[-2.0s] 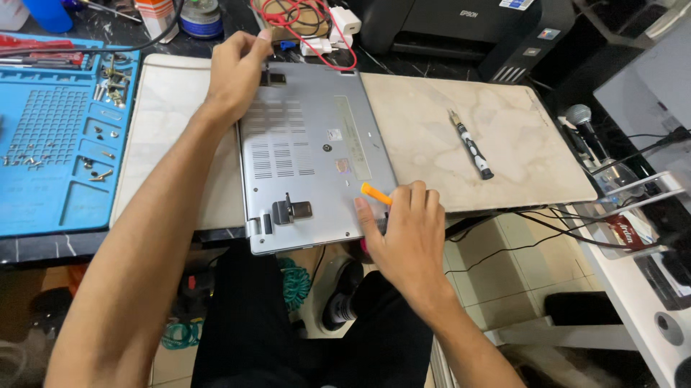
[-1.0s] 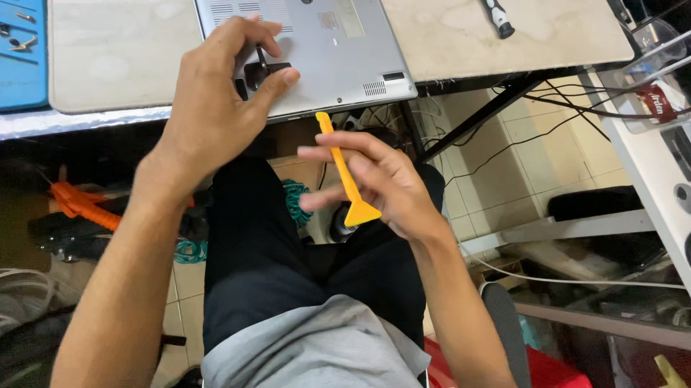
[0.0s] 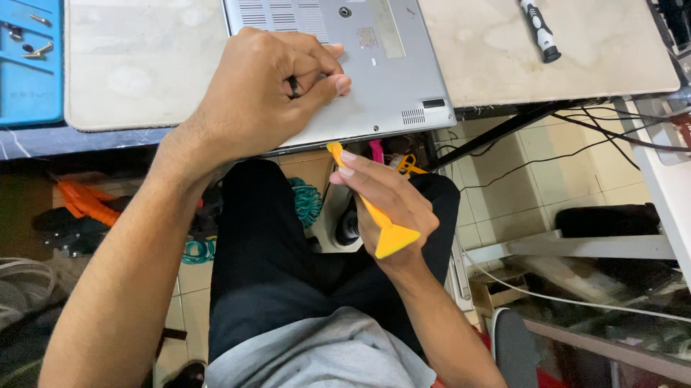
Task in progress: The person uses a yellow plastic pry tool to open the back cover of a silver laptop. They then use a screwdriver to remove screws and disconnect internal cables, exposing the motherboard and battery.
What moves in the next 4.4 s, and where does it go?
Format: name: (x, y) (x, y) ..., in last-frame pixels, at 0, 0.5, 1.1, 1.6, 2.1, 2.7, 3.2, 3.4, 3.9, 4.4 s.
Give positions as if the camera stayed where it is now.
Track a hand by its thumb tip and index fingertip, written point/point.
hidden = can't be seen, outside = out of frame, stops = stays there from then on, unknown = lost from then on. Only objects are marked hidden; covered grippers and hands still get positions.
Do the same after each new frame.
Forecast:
yellow plastic pry tool: (369, 205) (398, 181) (437, 178) (426, 192) (434, 185) (460, 157) (462, 181) (482, 173) (473, 174) (460, 170)
silver laptop: (335, 38) (333, 30) (334, 23) (335, 24) (337, 16) (336, 17) (339, 16) (338, 12) (340, 9) (339, 4)
silver laptop back cover: (335, 32) (333, 25) (334, 18) (335, 19) (338, 11) (337, 11) (341, 9) (339, 8) (341, 5) (340, 1)
left hand: (348, 82)/(286, 102) (346, 81)/(289, 107) (346, 88)/(287, 108) (347, 89)/(286, 107) (349, 92)/(300, 112) (346, 87)/(332, 110) (345, 89)/(331, 105) (344, 90)/(309, 114) (339, 87)/(290, 119) (346, 91)/(313, 122)
right hand: (352, 180)/(341, 174) (372, 153)/(364, 160) (416, 153)/(407, 153) (408, 160)/(403, 150) (413, 152)/(406, 149) (430, 137)/(426, 143) (437, 149)/(443, 144) (459, 144)/(447, 146) (466, 158)/(447, 142) (437, 144)/(446, 140)

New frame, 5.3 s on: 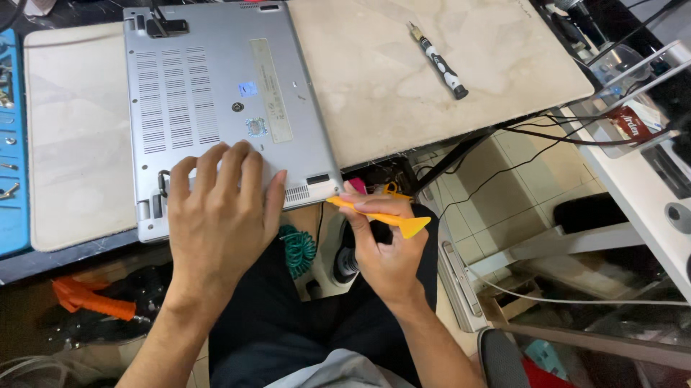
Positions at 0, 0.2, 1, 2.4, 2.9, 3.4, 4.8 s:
yellow plastic pry tool: (380, 217) (374, 217) (386, 180) (374, 147) outside outside (203, 254)
silver laptop: (225, 111) (218, 112) (224, 111) (220, 103) (208, 108) (200, 113) (230, 101)
silver laptop back cover: (225, 109) (218, 110) (224, 109) (220, 101) (208, 105) (200, 111) (229, 99)
left hand: (283, 169)/(252, 157) (319, 198)/(305, 161) (332, 207)/(319, 161) (285, 181)/(256, 163) (154, 172)/(133, 165) (90, 153)/(115, 174) (105, 56)/(108, 91)
right hand: (343, 209)/(359, 207) (338, 216)/(351, 210) (359, 190)/(373, 183) (353, 162)/(359, 157) outside/(279, 11) (286, 42)/(314, 42) (178, 240)/(157, 243)

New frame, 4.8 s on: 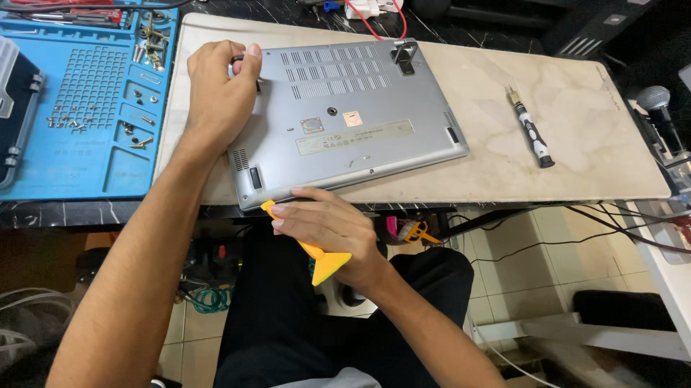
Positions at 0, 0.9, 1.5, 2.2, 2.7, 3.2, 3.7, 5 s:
yellow plastic pry tool: (308, 247) (306, 256) (306, 266) (372, 233) (422, 213) (427, 220) (493, 190) (448, 14)
left hand: (253, 49)/(242, 78) (256, 45)/(244, 82) (455, 145)/(452, 93) (455, 139)/(449, 99) (457, 139)/(450, 98) (457, 139)/(451, 98) (458, 140)/(450, 100) (241, 44)/(236, 49)
right hand: (289, 229)/(274, 226) (279, 232)/(273, 227) (283, 227)/(277, 229) (354, 207)/(340, 198) (401, 200)/(392, 191) (412, 195)/(402, 187) (482, 172)/(464, 178) (408, 49)/(447, 48)

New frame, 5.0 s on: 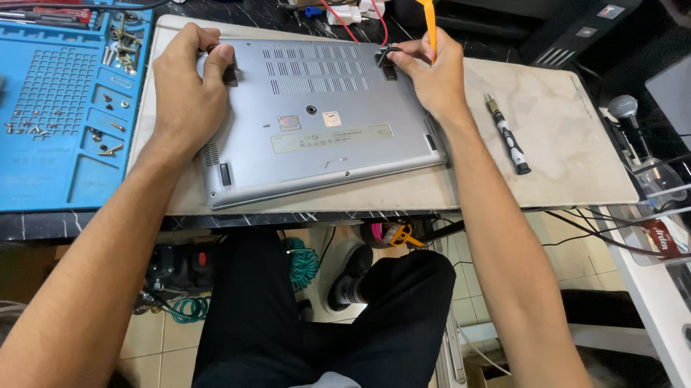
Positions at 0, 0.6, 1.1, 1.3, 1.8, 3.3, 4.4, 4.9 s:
yellow plastic pry tool: (431, 24) (441, 24) (448, 20) (446, 19) (471, 4) outside (655, 216) (637, 199)
silver laptop back cover: (315, 113) (319, 95) (322, 89) (316, 102) (324, 101) (582, 133) (546, 131) (589, 136)
left hand: (223, 49)/(218, 54) (232, 1)/(223, 8) outside (227, 16)/(217, 23) (224, 9)/(218, 30) (554, 94)/(565, 10) (524, 96)/(505, 59) (473, 121)/(459, 97)
right hand: (392, 56)/(430, 56) (396, 52)/(435, 59) (402, 47)/(439, 57) (401, 47)/(439, 53) (418, 34)/(461, 42) outside (608, 202)/(620, 218) (579, 194)/(599, 217)

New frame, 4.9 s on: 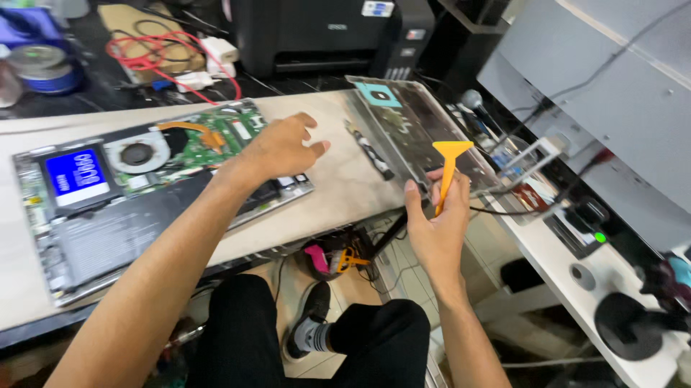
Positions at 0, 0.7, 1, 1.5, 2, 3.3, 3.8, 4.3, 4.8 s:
yellow plastic pry tool: (447, 178) (291, 143) (286, 150) (292, 160) (314, 140) (324, 148) stops
silver laptop: (162, 189) (169, 188) (169, 184) (179, 190) (180, 191) (173, 192) stops
black and white screwdriver: (370, 151) (370, 151) (370, 151) (370, 151) (370, 151) (291, 176) (256, 185) (298, 144) (317, 133)
left hand: (324, 146)/(312, 128) (117, 228)/(21, 189) (119, 233)/(9, 181) (119, 238)/(27, 183) (235, 199)/(215, 151) (222, 174)/(215, 144) (200, 217)/(192, 203) (180, 218)/(168, 207) (202, 207)/(190, 195)
right hand: (413, 185)/(432, 200) (270, 161)/(299, 174) (265, 171)/(296, 185) (272, 180)/(302, 195) (319, 148)/(319, 162) (305, 182)/(299, 169) (278, 184)/(294, 170) (293, 141)/(317, 133) (305, 118)/(312, 107)

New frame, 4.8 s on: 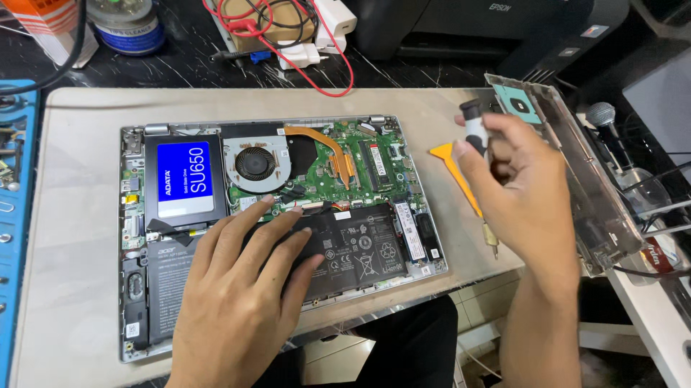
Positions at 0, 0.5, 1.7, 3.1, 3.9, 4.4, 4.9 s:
black and white screwdriver: (480, 172) (445, 190) (446, 195) (446, 195) hidden hidden hidden
left hand: (320, 255)/(305, 236) (318, 254)/(298, 233) (311, 246)/(271, 213) (301, 271)/(280, 223) outside outside outside
right hand: (463, 145)/(468, 127) (432, 182)/(452, 163) (345, 206)/(341, 202) (307, 238)/(296, 229) outside unknown

